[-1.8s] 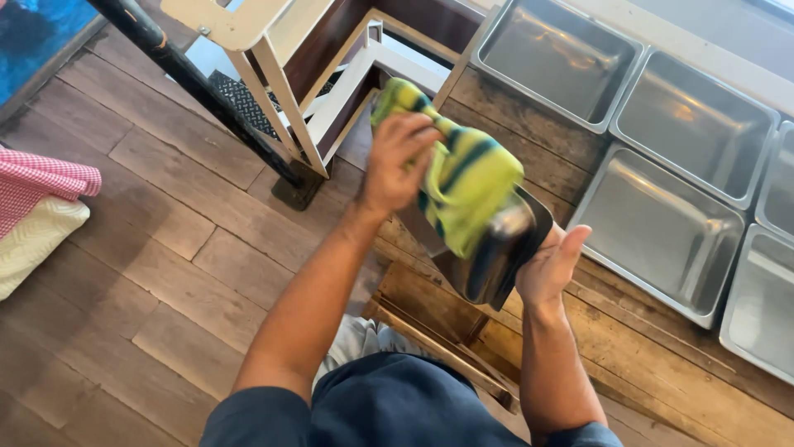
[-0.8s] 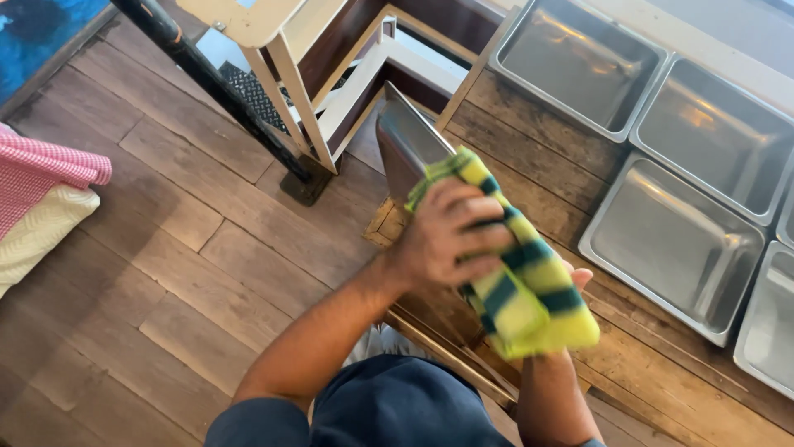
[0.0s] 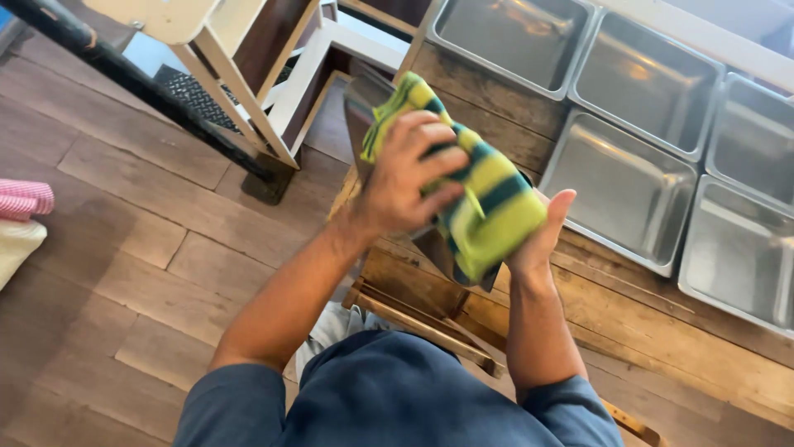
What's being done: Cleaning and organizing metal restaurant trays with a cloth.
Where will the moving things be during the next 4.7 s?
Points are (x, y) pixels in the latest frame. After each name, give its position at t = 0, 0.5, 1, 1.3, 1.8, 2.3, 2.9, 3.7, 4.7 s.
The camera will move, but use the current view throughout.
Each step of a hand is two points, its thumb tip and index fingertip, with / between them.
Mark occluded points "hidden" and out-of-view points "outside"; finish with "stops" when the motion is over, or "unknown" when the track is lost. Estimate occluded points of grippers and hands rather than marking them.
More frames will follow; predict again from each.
stainless steel tray: (428, 192) (434, 191) (457, 189) (456, 193) (462, 184) (444, 167) (435, 167) (445, 194) (392, 148)
green and yellow striped cloth: (459, 174) (452, 170) (370, 104) (437, 151) (426, 111) (463, 163) (445, 166) (382, 135) (466, 208)
left hand: (462, 182)/(460, 150) (460, 151)/(443, 139) (350, 89)/(357, 85) (456, 176)/(457, 155) (409, 100)/(406, 82) (483, 189)/(482, 157) (462, 191)/(460, 163) (403, 142)/(400, 124) (493, 233)/(498, 210)
right hand: (577, 191)/(498, 176) (558, 212)/(519, 180) (556, 207)/(531, 196) (549, 216)/(513, 194) (563, 224)/(527, 211) (553, 222)/(518, 194) (529, 222)/(500, 202) (532, 230)/(500, 222) (532, 208)/(502, 187)

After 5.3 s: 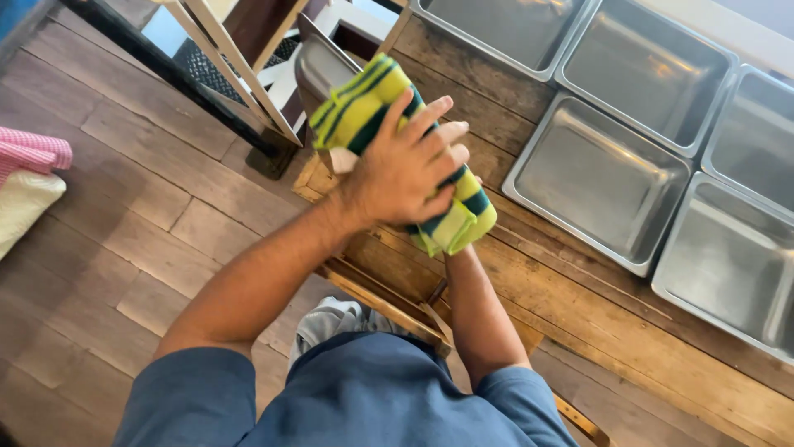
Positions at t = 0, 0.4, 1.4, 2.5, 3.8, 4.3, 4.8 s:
stainless steel tray: (354, 106) (428, 169) (382, 166) (362, 170) (330, 182) (328, 173) (347, 142)
green and yellow striped cloth: (399, 151) (354, 106) (430, 155) (362, 164) (302, 110) (308, 105) (302, 193)
left hand: (456, 185)/(464, 150) (355, 76)/(348, 53) (464, 182)/(461, 151) (394, 225)/(388, 177) (313, 125)/(309, 81) (325, 144)/(321, 96) (322, 237)/(312, 191)
right hand: (479, 178)/(443, 150) (489, 207)/(471, 186) (549, 192)/(518, 178) (475, 245)/(459, 194) (414, 184)/(385, 148) (425, 167)/(378, 137) (405, 193)/(379, 201)

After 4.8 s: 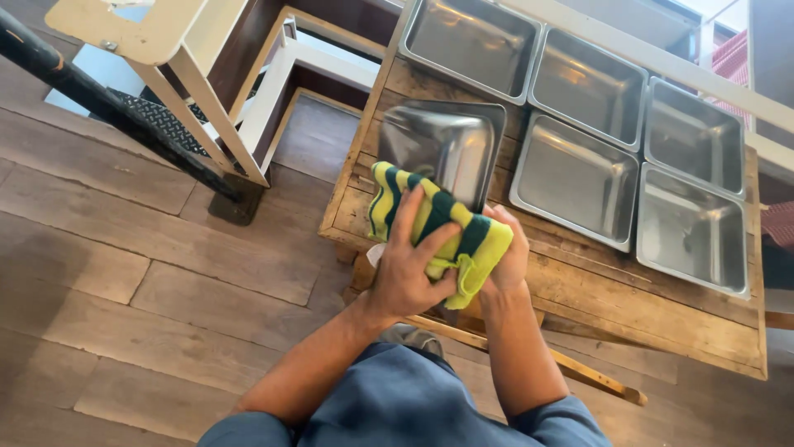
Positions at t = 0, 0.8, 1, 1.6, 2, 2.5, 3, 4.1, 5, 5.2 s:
stainless steel tray: (440, 174) (468, 197) (460, 230) (481, 201) (464, 189) (497, 225) (473, 216) (438, 194) (415, 194) (419, 195)
green and yellow striped cloth: (437, 230) (470, 175) (485, 162) (465, 239) (454, 242) (408, 230) (336, 212) (409, 197) (471, 191) (476, 197)
left hand: (458, 269)/(459, 227) (500, 191)/(519, 164) (513, 155)/(523, 127) (478, 250)/(493, 221) (477, 281)/(484, 243) (419, 272)/(437, 232) (333, 212)/(320, 187) (441, 198)/(415, 172) (492, 198)/(482, 169) (494, 210)/(490, 182)
right hand: (504, 216)/(488, 227) (513, 209)/(494, 191) (509, 207)/(487, 202) (534, 206)/(514, 196) (516, 233)/(499, 224) (550, 263)/(538, 253) (533, 259)/(519, 251) (489, 231)/(471, 230) (475, 231)/(465, 231) (485, 233)/(470, 231)

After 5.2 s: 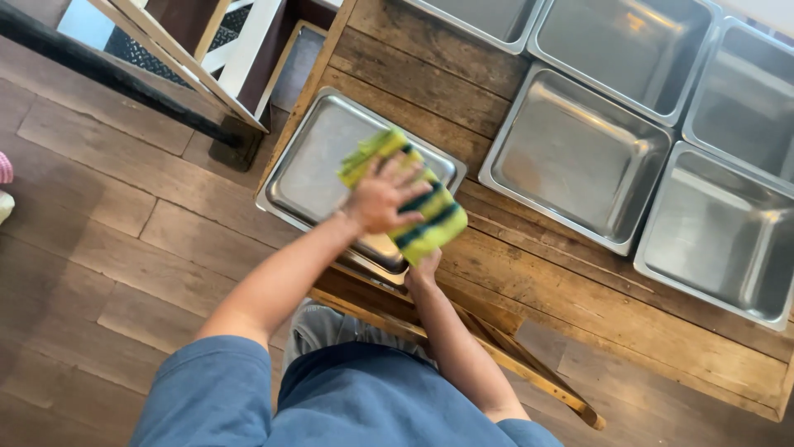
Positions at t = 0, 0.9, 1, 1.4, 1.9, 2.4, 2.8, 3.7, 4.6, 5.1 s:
stainless steel tray: (357, 184) (356, 182) (352, 181) (348, 184) (356, 183) (361, 182) (353, 181) (364, 180) (361, 182) (330, 262)
green and yellow striped cloth: (403, 195) (389, 220) (356, 212) (332, 193) (303, 171) (327, 141) (409, 178) (292, 173) (290, 221) (340, 276)
left hand: (421, 212)/(424, 176) (413, 245)/(414, 214) (380, 227)/(373, 192) (367, 205)/(355, 169) (326, 174)/(299, 144) (354, 148)/(339, 116) (432, 195)/(434, 163) (299, 182)/(289, 152) (313, 227)/(293, 210) (347, 272)/(347, 258)
right hand: (431, 228)/(417, 223) (432, 235)/(416, 219) (424, 225)/(403, 225) (421, 224)/(402, 225) (426, 221)/(408, 229) (434, 217)/(414, 222) (432, 220)/(422, 216) (431, 222)/(413, 221) (389, 196)/(367, 195) (387, 314)/(388, 248)

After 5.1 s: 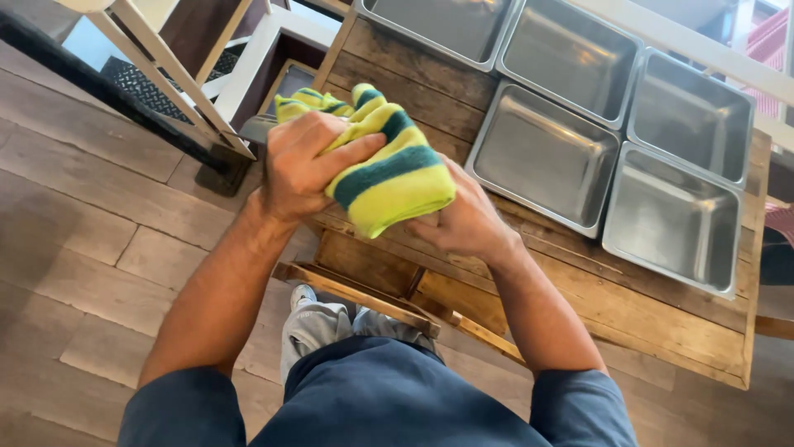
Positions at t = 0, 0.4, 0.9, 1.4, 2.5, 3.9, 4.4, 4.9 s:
stainless steel tray: (360, 161) (411, 179) (421, 184) (423, 148) (396, 154) (350, 98) (423, 123) (405, 110)
green and yellow striped cloth: (372, 159) (313, 88) (288, 150) (339, 167) (356, 200) (308, 207) (287, 176) (338, 209)
left hand: (376, 162)/(381, 134) (335, 97)/(302, 49) (278, 152)/(281, 140) (327, 179)/(337, 154) (350, 202)/(340, 192) (317, 235)/(323, 198) (288, 196)/(316, 193) (347, 257)/(358, 222)
right hand: (403, 230)/(406, 161) (473, 203)/(469, 179) (486, 211)/(482, 206) (474, 194)/(481, 182) (449, 222)/(452, 215) (447, 176)/(412, 134) (466, 167)/(464, 164) (425, 204)/(436, 186)

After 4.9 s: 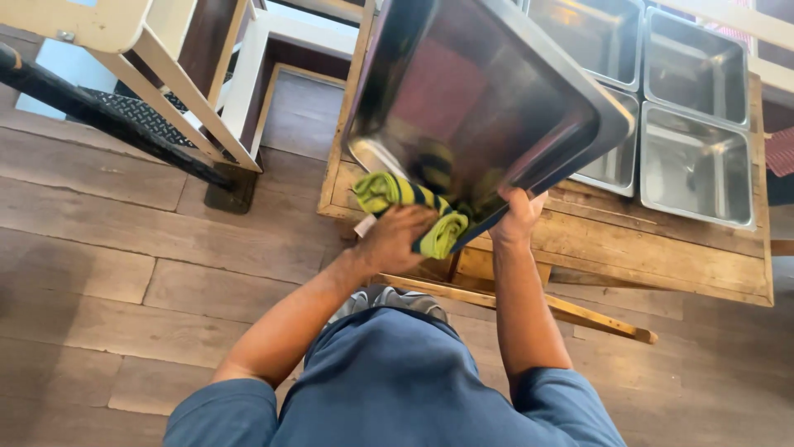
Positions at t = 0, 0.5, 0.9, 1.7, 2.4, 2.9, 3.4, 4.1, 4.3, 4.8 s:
stainless steel tray: (478, 106) (448, 113) (445, 121) (462, 103) (450, 128) (434, 118) (452, 113) (467, 125) (432, 143) (435, 165)
green and yellow striped cloth: (409, 211) (388, 199) (343, 166) (385, 200) (332, 160) (441, 206) (408, 173) (418, 183) (474, 227) (514, 132)
left hand: (427, 255)/(432, 220) (399, 229)/(406, 202) (365, 195)/(359, 172) (413, 224)/(419, 196) (353, 207)/(367, 167) (452, 229)/(477, 205) (419, 189)/(409, 156) (431, 202)/(425, 177) (481, 257)/(485, 229) (528, 162)/(541, 118)
right hand: (509, 192)/(515, 174) (482, 204)/(500, 171) (474, 207)/(489, 181) (465, 168)/(488, 149) (518, 174)/(514, 168) (492, 192)/(485, 170) (505, 193)/(502, 176) (518, 185)/(511, 172) (499, 187)/(494, 181) (514, 176)/(501, 165)

